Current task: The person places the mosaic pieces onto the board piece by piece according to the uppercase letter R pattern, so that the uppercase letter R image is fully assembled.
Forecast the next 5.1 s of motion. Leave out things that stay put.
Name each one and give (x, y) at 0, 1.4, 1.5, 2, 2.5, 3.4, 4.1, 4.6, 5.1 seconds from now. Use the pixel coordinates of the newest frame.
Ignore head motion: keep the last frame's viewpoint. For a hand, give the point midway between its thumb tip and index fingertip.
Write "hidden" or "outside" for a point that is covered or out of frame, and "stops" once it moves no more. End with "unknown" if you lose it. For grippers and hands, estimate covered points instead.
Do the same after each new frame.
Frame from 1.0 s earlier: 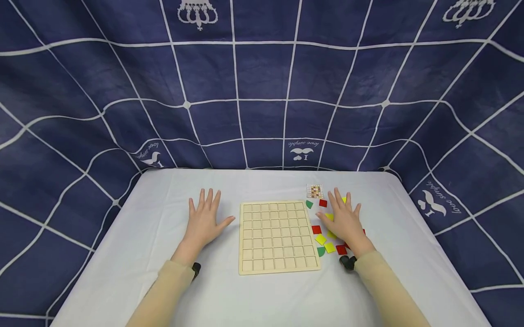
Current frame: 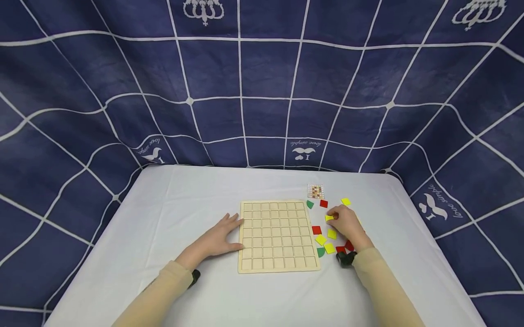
yellow square tile: (329, 218) (269, 211) stops
red square tile: (317, 230) (317, 230) (317, 230) (317, 230) (317, 230) (317, 229) (293, 211) (275, 212) (275, 213)
right hand: (326, 221) (267, 211) (266, 211) (263, 214) (274, 208) (313, 234) (289, 214) (272, 213) (271, 214)

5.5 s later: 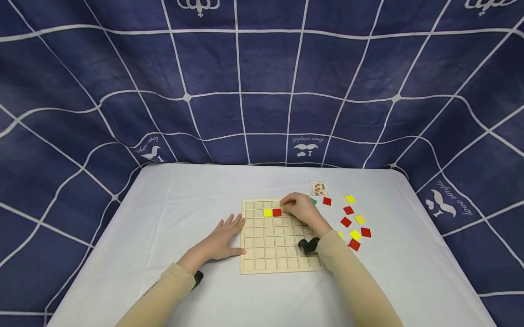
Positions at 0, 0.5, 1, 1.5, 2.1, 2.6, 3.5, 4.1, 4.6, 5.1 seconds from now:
red square tile: (346, 222) (346, 222) (346, 222) (345, 218) (297, 218) (270, 220) stops
yellow square tile: (341, 235) (341, 235) (341, 235) (341, 235) (341, 235) (341, 235) (341, 235) (341, 235) (339, 235) (331, 228)
right hand: (279, 207) (322, 202) (342, 218) (338, 223) (293, 218) (265, 220) (275, 216) (329, 232) (335, 240) (328, 232)

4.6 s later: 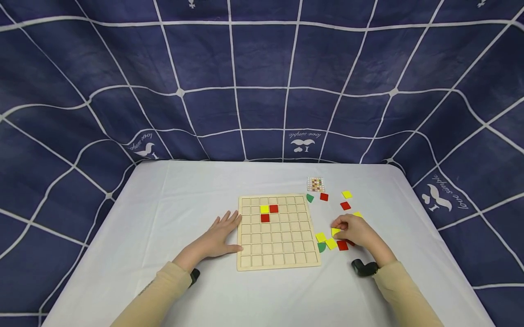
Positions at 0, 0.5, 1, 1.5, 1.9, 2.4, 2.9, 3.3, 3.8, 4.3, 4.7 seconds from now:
yellow square tile: (336, 232) (328, 224) (294, 204) (283, 207) stops
right hand: (332, 236) (325, 228) (292, 206) (280, 206) (279, 208) (279, 207) (304, 196) (310, 199) stops

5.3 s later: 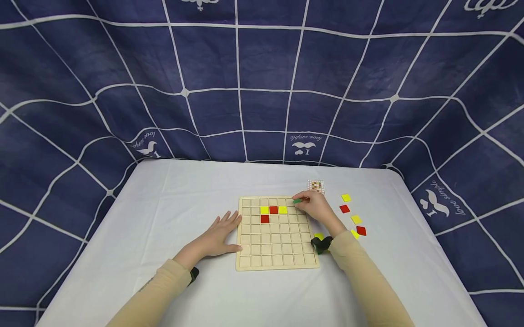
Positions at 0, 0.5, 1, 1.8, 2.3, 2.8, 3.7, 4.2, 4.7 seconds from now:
green quarter-circle tile: (297, 201) (291, 209) stops
red square tile: (325, 201) (325, 201) (325, 201) (325, 201) (325, 202) (322, 207) (294, 218) stops
right hand: (292, 203) (288, 210) (288, 210) (319, 201) (321, 205) (318, 209) (291, 218) (291, 219) (308, 220)

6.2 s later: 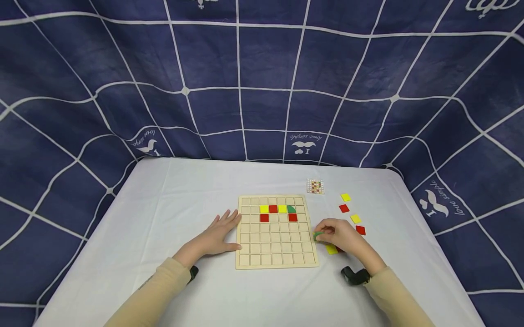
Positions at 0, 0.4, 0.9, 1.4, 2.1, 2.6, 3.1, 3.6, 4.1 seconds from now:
green quarter-circle tile: (318, 234) (299, 223) (293, 226) stops
yellow square tile: (319, 237) (319, 237) (319, 237) (319, 237) (319, 237) (319, 237) (319, 236) (315, 229) (288, 223)
right hand: (314, 240) (297, 227) (291, 228) (291, 228) (302, 220) (314, 232) (315, 240) (311, 233) (285, 225)

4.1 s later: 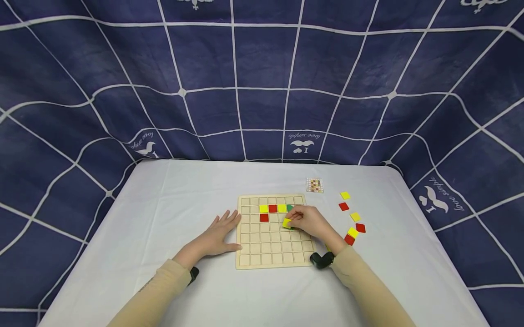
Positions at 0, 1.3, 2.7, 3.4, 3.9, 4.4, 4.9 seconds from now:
red square tile: (344, 206) (344, 206) (344, 205) (294, 214) (276, 226) stops
right hand: (285, 225) (304, 211) (342, 210) (291, 218) (273, 227) (271, 228) (290, 209)

